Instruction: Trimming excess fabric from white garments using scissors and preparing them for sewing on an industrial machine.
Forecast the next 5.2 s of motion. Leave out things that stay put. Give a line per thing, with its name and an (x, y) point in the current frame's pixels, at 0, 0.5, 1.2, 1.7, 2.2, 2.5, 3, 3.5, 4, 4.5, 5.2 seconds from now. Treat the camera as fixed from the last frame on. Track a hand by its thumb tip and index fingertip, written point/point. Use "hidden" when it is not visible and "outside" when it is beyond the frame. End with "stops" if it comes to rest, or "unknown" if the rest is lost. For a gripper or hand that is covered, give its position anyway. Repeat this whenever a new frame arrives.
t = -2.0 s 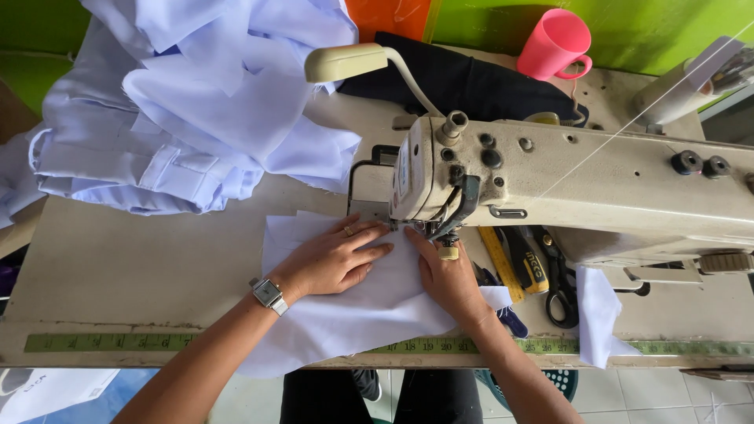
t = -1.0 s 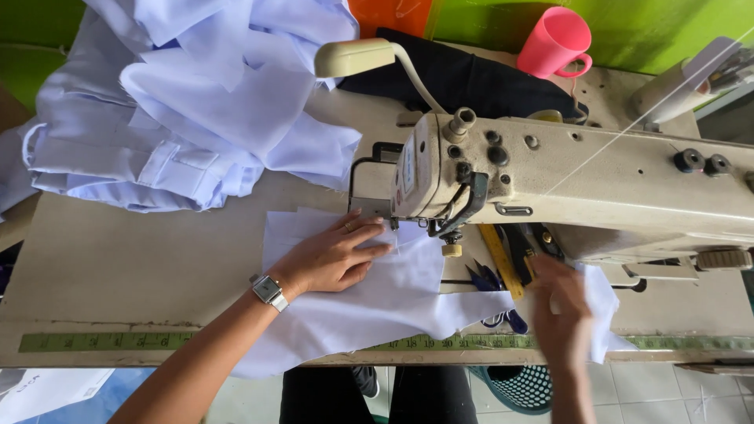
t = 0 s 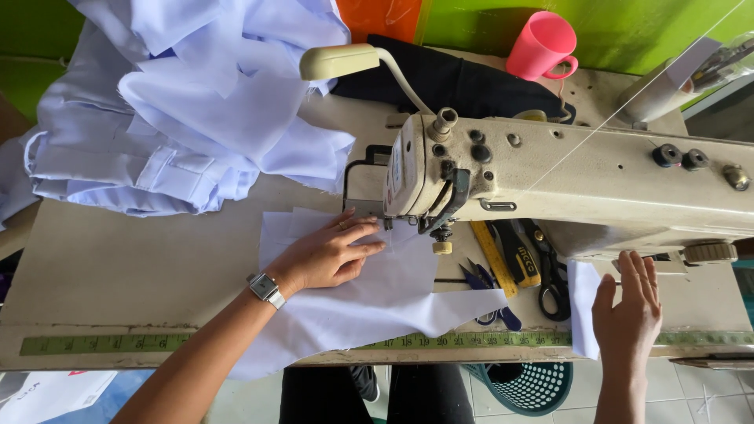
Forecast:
white fabric garment panel: (353, 297) (354, 296) (355, 298) (355, 292) (355, 288) (354, 287) (353, 282) (352, 276) (351, 280) (367, 286) (340, 334)
left hand: (363, 254)/(382, 248) (362, 256)/(381, 248) (363, 254)/(382, 248) (362, 248)/(381, 240) (361, 241)/(378, 233) (361, 239)/(377, 231) (361, 236)/(378, 228) (360, 229)/(377, 219) (361, 239)/(380, 228) (366, 250)/(385, 232) (324, 319)/(344, 295)
right hand: (613, 279)/(622, 256) (579, 280)/(597, 259) (595, 281)/(625, 254) (594, 281)/(623, 254) (594, 280)/(625, 255) (593, 281)/(623, 253) (594, 279)/(623, 253) (582, 284)/(599, 261) (615, 282)/(629, 260) unknown

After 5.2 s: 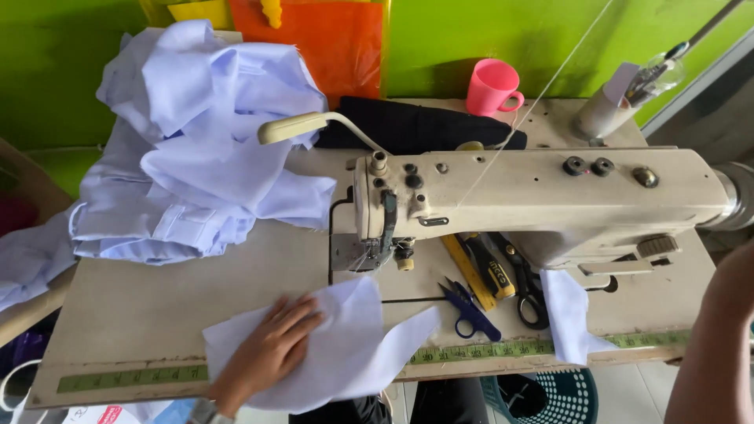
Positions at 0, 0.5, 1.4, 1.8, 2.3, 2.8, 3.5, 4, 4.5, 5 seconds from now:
white fabric garment panel: (324, 347) (306, 351) (313, 359) (322, 359) (336, 357) (340, 358) (340, 365) (342, 366) (311, 363) (307, 347)
blue thread snips: (470, 313) (462, 303) (363, 343) (379, 343) (367, 326) (388, 282) (370, 330) (443, 317) stops
left hand: (309, 335)/(325, 312) (342, 305)/(339, 305) (334, 307)/(329, 303) (334, 319)/(332, 312) (330, 316)/(338, 288) (334, 326)/(342, 295) (339, 337)/(353, 310) (334, 337)/(358, 313) (343, 304)/(361, 277) (347, 300)/(359, 280)
right hand: (744, 242)/(735, 246) (457, 310)/(472, 296) (357, 352)/(371, 338) (372, 351)/(391, 338) (358, 329)/(378, 322) (383, 291)/(392, 276) (370, 328)/(374, 319) (372, 301)/(354, 287) (361, 355)/(356, 313) (417, 258)/(417, 252)

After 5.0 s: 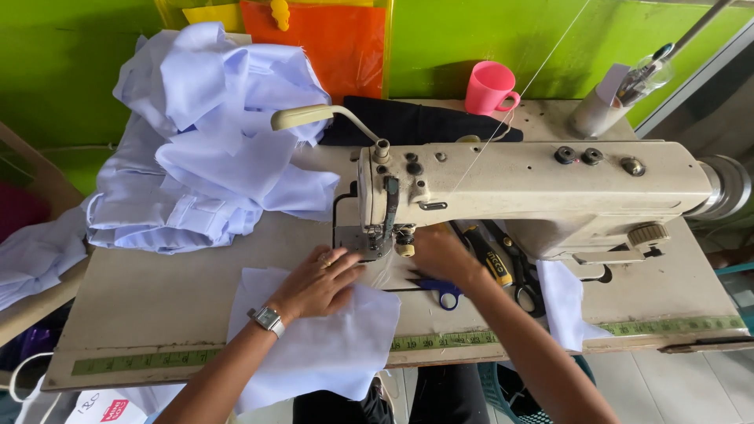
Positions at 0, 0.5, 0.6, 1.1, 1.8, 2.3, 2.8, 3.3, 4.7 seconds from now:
white fabric garment panel: (312, 333) (303, 334) (290, 332) (297, 328) (310, 328) (334, 259) (323, 244) (318, 246) (314, 245)
left hand: (350, 289)/(362, 270) (342, 303)/(326, 294) (333, 310)/(320, 297) (357, 362)/(363, 354) (323, 280)/(338, 262) (334, 231)/(364, 210) (355, 301)/(347, 271) (356, 306)/(350, 274) (357, 306)/(354, 273)
right hand: (418, 249)/(417, 244) (390, 284)/(386, 262) (413, 256)/(417, 238) (370, 315)/(348, 310) (361, 363)/(363, 349) (363, 317)/(363, 292) (385, 286)/(379, 270) (391, 267)/(388, 262) (375, 275)/(380, 259)

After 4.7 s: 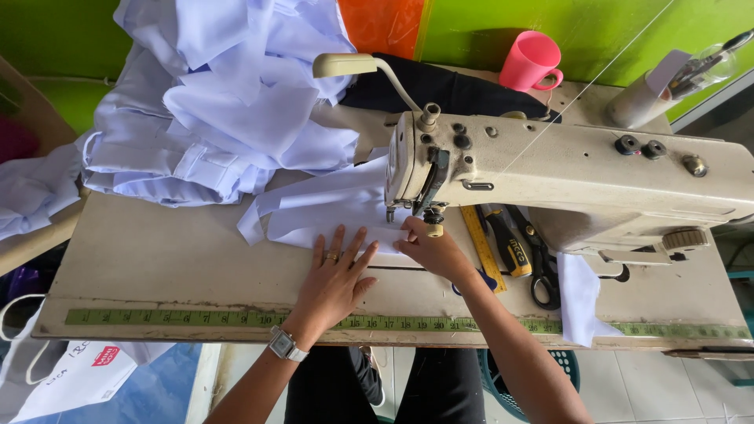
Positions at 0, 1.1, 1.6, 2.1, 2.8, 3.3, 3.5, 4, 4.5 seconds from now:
right hand: (396, 247)/(400, 232) (423, 268)/(404, 256) (413, 262)/(396, 249) (409, 260)/(390, 246) (408, 258)/(391, 243) (407, 256)/(389, 241) (406, 255)/(388, 239) (425, 263)/(404, 245) (629, 261)/(625, 245)

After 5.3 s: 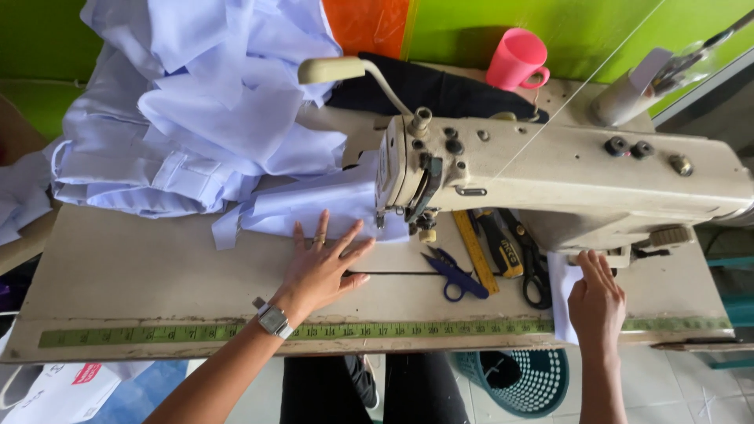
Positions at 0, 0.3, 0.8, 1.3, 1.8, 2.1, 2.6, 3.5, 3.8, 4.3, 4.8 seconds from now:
white fabric garment panel: (320, 207) (320, 207) (322, 198) (325, 194) (325, 190) (317, 190) (290, 215) (309, 281) (310, 273) stops
blue thread snips: (457, 277) (457, 277) (457, 277) (457, 277) (457, 277) (450, 270) (373, 253) (459, 285) stops
small white fabric scrap: (562, 297) (562, 297) (562, 297) (562, 297) (562, 297) (562, 297) (562, 297) (584, 305) (573, 286) (570, 292) (520, 383)
left hand: (367, 281)/(373, 240) (368, 282)/(374, 242) (365, 271)/(370, 227) (368, 258)/(371, 218) (363, 234)/(370, 215) (358, 200)/(362, 190) (303, 212)/(292, 212) (370, 316)/(372, 279) (373, 302)/(369, 266) (375, 304)/(372, 269) (378, 304)/(378, 267)
right hand: (590, 279)/(576, 257) (601, 277)/(606, 251) (596, 279)/(607, 249) (597, 280)/(598, 253) (539, 291)/(538, 268) (446, 282)/(454, 267) (364, 265)/(380, 240) (540, 278)/(545, 262) (556, 288)/(556, 275) (603, 303)/(599, 308) (557, 401)/(547, 391)

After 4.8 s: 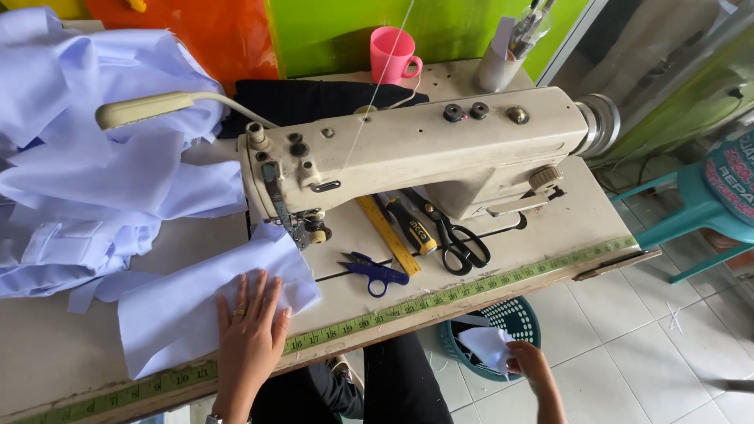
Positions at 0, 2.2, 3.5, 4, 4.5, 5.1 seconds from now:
white fabric garment panel: (216, 299) (220, 298) (217, 299) (218, 299) (188, 314) (192, 313)
large black tailor scissors: (451, 236) hidden hidden hidden (337, 368) (354, 338)
left hand: (288, 313)/(278, 278) (262, 325)/(259, 310) (262, 325)/(257, 313) (260, 327)/(257, 314) (212, 353)/(209, 361) (233, 348)/(159, 331)

